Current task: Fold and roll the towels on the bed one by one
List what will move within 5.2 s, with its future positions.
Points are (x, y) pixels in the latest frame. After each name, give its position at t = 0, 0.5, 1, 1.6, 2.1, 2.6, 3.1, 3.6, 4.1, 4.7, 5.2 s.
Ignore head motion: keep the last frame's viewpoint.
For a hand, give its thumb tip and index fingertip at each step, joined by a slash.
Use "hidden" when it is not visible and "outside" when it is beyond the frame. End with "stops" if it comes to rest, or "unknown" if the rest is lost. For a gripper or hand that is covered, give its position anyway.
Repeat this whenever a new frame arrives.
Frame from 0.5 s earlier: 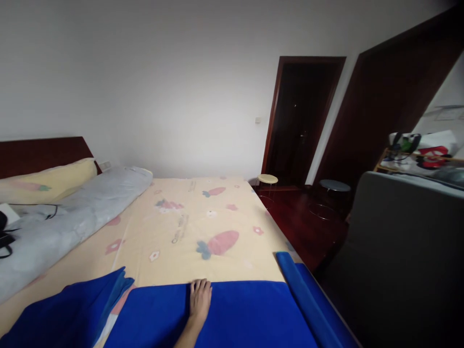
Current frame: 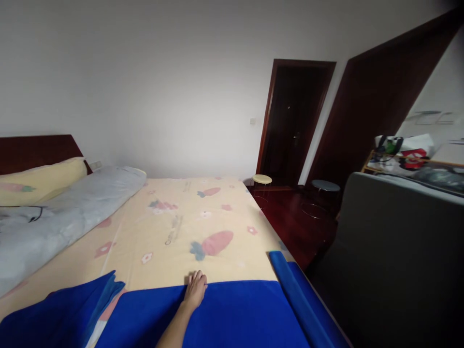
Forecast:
blue towel: (205, 316) (200, 340) outside outside outside outside outside outside (194, 265) outside outside
left hand: (205, 284)/(207, 286) (178, 252)/(177, 258) (127, 279)/(130, 264) (104, 288)/(115, 272) (113, 291)/(122, 277) (111, 301)/(118, 282) (109, 302)/(112, 289) (126, 276)/(125, 275) (143, 254)/(147, 249) outside outside

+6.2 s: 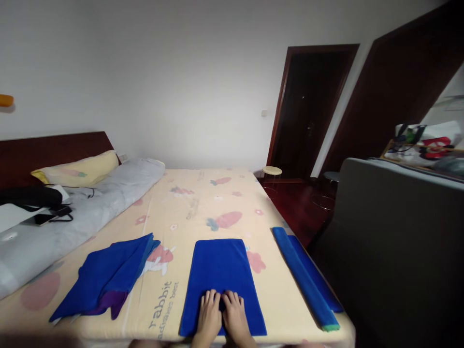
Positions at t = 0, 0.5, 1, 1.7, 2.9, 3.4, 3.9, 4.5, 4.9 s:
blue towel: (222, 283) (221, 286) (221, 278) (221, 267) hidden hidden (222, 278) stops
left hand: (213, 314)/(218, 295) (195, 306)/(204, 289) (185, 298)/(196, 286) (190, 272)/(195, 263) unknown
right hand: (231, 312)/(220, 296) (248, 304)/(240, 292) (255, 300)/(249, 288) (251, 273)/(247, 264) unknown

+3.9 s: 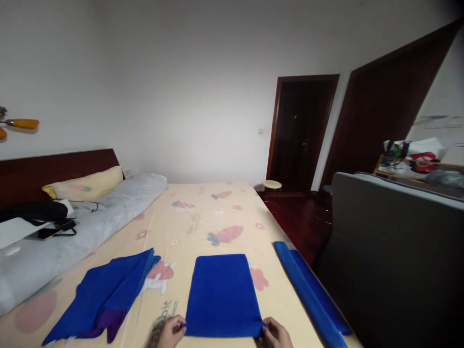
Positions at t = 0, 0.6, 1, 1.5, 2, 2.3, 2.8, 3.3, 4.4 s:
blue towel: (223, 296) (223, 296) (223, 295) (223, 298) (223, 297) (223, 306) (223, 303) (224, 303) (223, 310)
left hand: (187, 325)/(186, 328) (180, 334)/(190, 325) (205, 334)/(207, 318) (187, 339)/(193, 330) (180, 339)/(192, 334) outside/(188, 343) (179, 338)/(189, 327) outside/(214, 327) (193, 336)/(201, 319)
right hand: (260, 321)/(259, 330) (263, 329)/(259, 321) (244, 329)/(241, 323) (253, 338)/(250, 330) (261, 337)/(253, 329) (264, 341)/(259, 338) (265, 335)/(259, 324) (239, 345)/(232, 330) (256, 333)/(247, 317)

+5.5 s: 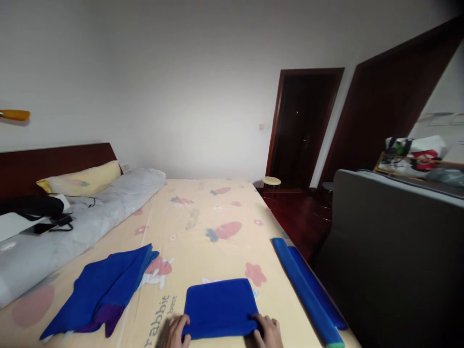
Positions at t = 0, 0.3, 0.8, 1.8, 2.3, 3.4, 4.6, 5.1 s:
blue towel: (220, 308) (222, 304) (221, 303) (219, 311) (219, 310) (216, 301) (241, 300) (287, 226)
left hand: (182, 333)/(191, 324) (186, 318)/(191, 305) (195, 339)/(207, 313) (185, 317)/(190, 301) (204, 327)/(209, 302) (187, 327)/(195, 305) unknown
right hand: (256, 327)/(250, 316) (253, 314)/(252, 302) (245, 327)/(237, 309) (250, 306)/(245, 295) (236, 321)/(228, 301) (245, 296)/(240, 287) (246, 279)/(245, 264) (296, 223)/(292, 216)

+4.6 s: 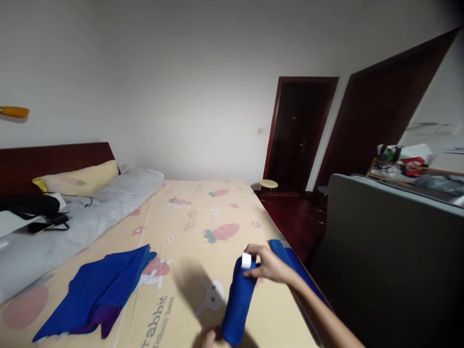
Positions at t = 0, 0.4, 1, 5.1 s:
blue towel: (240, 298) (284, 227) (302, 282) hidden
right hand: (245, 278)/(244, 264) (293, 224)/(289, 218) (330, 328)/(319, 309) unknown

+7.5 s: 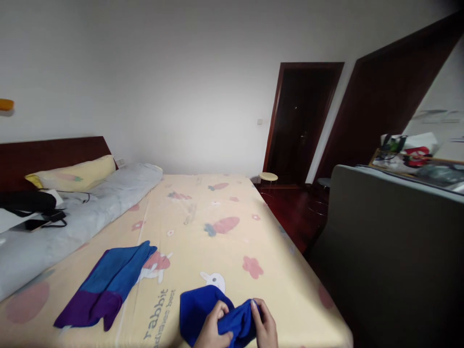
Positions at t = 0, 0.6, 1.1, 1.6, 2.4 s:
blue towel: (216, 317) (224, 315) (227, 300) (221, 296) (231, 285)
left hand: (231, 332)/(228, 317) (186, 302)/(187, 295) (166, 277)/(162, 271) (143, 257)/(137, 256) (136, 258)/(135, 255)
right hand: (250, 303)/(248, 307) (266, 303)/(265, 307) (277, 295)/(276, 294) (311, 275)/(304, 276) (326, 264)/(327, 270)

